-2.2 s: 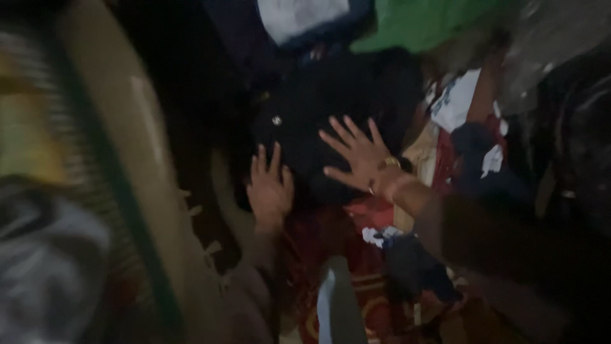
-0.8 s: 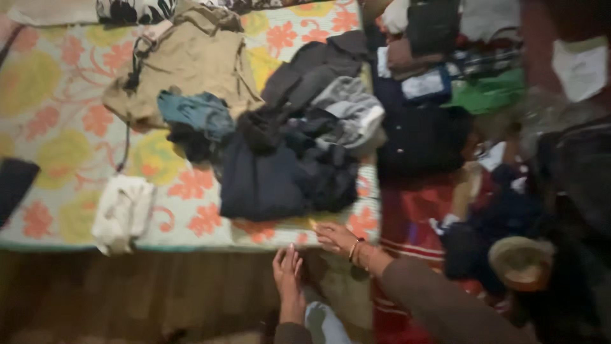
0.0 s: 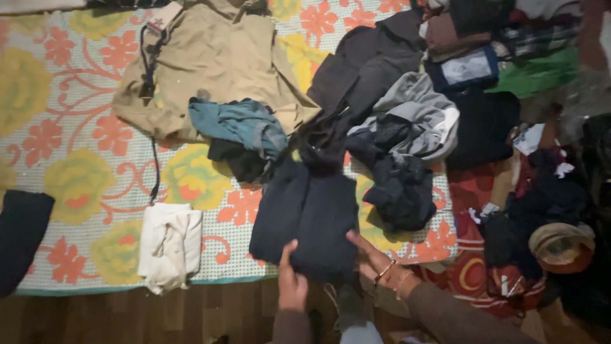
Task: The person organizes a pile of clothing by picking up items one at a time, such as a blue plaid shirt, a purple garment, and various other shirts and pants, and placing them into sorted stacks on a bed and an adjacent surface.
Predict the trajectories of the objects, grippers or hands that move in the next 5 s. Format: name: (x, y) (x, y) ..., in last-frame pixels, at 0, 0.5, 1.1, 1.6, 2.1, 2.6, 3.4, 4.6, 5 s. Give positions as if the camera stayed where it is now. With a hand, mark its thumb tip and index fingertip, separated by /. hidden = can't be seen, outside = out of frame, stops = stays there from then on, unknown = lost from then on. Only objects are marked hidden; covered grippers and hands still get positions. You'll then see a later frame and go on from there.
folded navy garment: (305, 220) (298, 277) (528, 269) (601, 211) (528, 104) (524, 84) (499, 85) stops
left hand: (294, 245)/(297, 238) (277, 308)/(296, 291) (478, 284)/(482, 268) (556, 207)/(532, 194) (517, 91)/(498, 93) (518, 83)/(519, 61) outside/(593, 243) (393, 323)/(371, 302) (383, 311)/(363, 294)
right hand: (348, 234)/(335, 233) (336, 244)/(323, 252) outside/(579, 250) outside (565, 128)/(548, 135) (524, 93)/(529, 71) outside (435, 257)/(441, 225) (425, 232)/(433, 209)

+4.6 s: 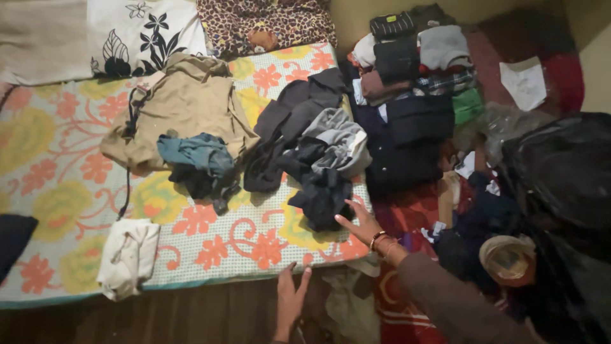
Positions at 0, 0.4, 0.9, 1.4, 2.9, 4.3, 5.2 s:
teal and black clothes bundle: (199, 167) (199, 167) (199, 167) (193, 159) (401, 212) (407, 102) (406, 97)
left hand: (306, 273)/(293, 264) (296, 260)/(286, 255) (231, 208)/(229, 211) (185, 153)/(176, 164) (393, 214)/(381, 206) (405, 114)/(396, 121) (397, 242)/(393, 245)
right hand: (338, 220)/(346, 200) (336, 207)/(346, 194) (260, 173)/(267, 163) (208, 146)/(226, 139) (429, 214)/(426, 204) (412, 104)/(411, 91) (430, 193)/(430, 171)

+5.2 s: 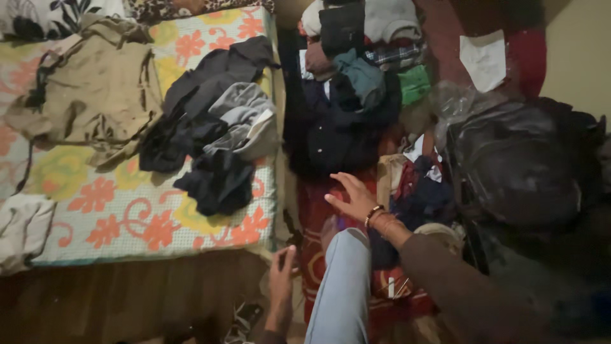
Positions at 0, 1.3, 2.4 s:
crumpled dark garment: (218, 182) (218, 210) (258, 146)
left hand: (292, 249)/(295, 250) (214, 218)/(217, 214) (255, 162)/(243, 152)
right hand: (329, 198)/(334, 175) (228, 220)/(233, 220) (270, 152)/(283, 144)

